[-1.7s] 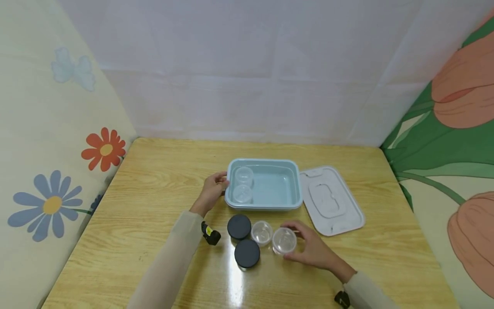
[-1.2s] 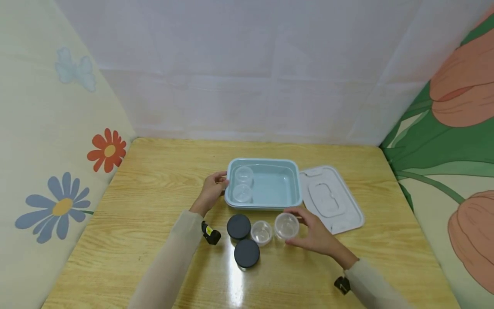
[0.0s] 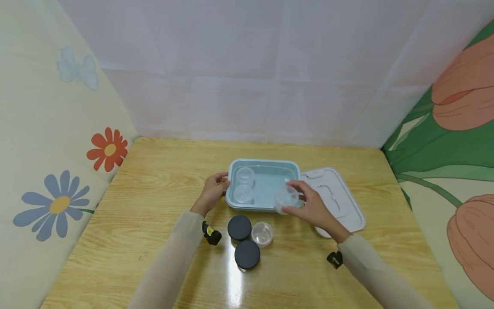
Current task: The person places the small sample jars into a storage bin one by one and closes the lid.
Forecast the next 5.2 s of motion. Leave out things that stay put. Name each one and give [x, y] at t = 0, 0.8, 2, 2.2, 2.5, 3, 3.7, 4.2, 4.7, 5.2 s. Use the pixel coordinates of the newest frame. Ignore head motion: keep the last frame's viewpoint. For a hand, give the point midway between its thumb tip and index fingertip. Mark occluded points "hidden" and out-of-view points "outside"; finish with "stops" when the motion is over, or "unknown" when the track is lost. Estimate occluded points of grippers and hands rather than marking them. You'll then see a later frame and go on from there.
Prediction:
small clear plastic jar: [286, 198] [282, 186] [269, 179] [269, 180] [268, 179] [265, 178] stops
right hand: [276, 196] [271, 184] [259, 178] [259, 178] [259, 177] [256, 176] [253, 176] [257, 176] [259, 176] [261, 180]

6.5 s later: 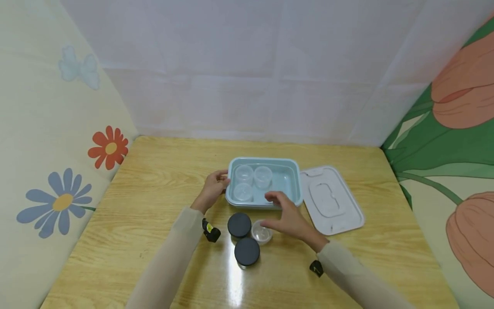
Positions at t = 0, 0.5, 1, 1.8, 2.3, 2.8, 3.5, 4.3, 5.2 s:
small jar with black lid: [247, 251] [247, 251] [247, 251] [247, 251] [246, 251] [246, 255] [246, 256] [247, 251] [259, 230]
right hand: [255, 209] [252, 226] [247, 240] [240, 247] [239, 249] [237, 255] [236, 256] [237, 250] [249, 229]

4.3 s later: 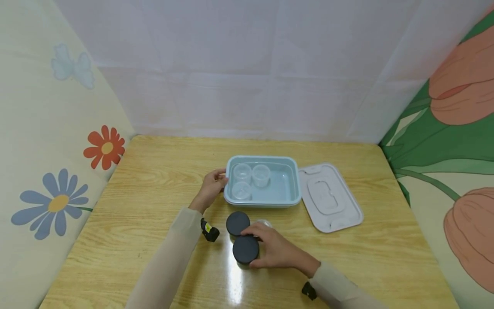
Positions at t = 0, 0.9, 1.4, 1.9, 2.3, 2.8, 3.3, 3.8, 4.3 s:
small jar with black lid: [245, 250] [257, 229] [264, 210] [270, 191] [272, 183] [268, 184] [267, 187] [264, 187] [263, 188]
right hand: [236, 250] [248, 229] [255, 208] [261, 189] [264, 180] [260, 181] [258, 185] [256, 186] [253, 188]

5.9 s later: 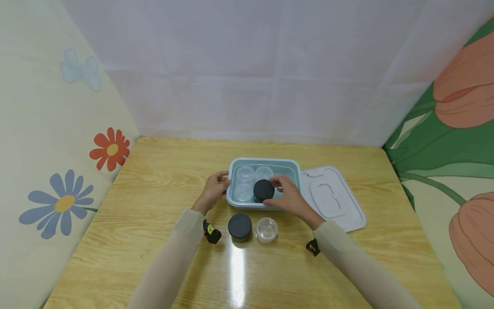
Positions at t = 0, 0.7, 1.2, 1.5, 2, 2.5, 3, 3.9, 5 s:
small clear plastic jar: [266, 229] [266, 229] [266, 229] [266, 229] [267, 229] [267, 229] [268, 231] [276, 219] [289, 190]
right hand: [257, 191] [258, 211] [258, 222] [258, 226] [257, 229] [256, 229] [257, 230] [265, 218] [278, 187]

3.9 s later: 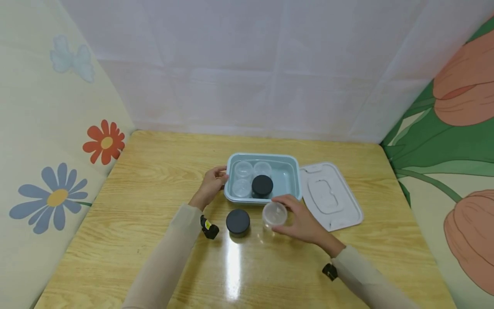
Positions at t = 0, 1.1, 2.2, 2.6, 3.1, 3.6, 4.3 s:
small clear plastic jar: [275, 215] [287, 186] [286, 171] [286, 171] [283, 174] stops
right hand: [263, 214] [276, 183] [276, 169] stops

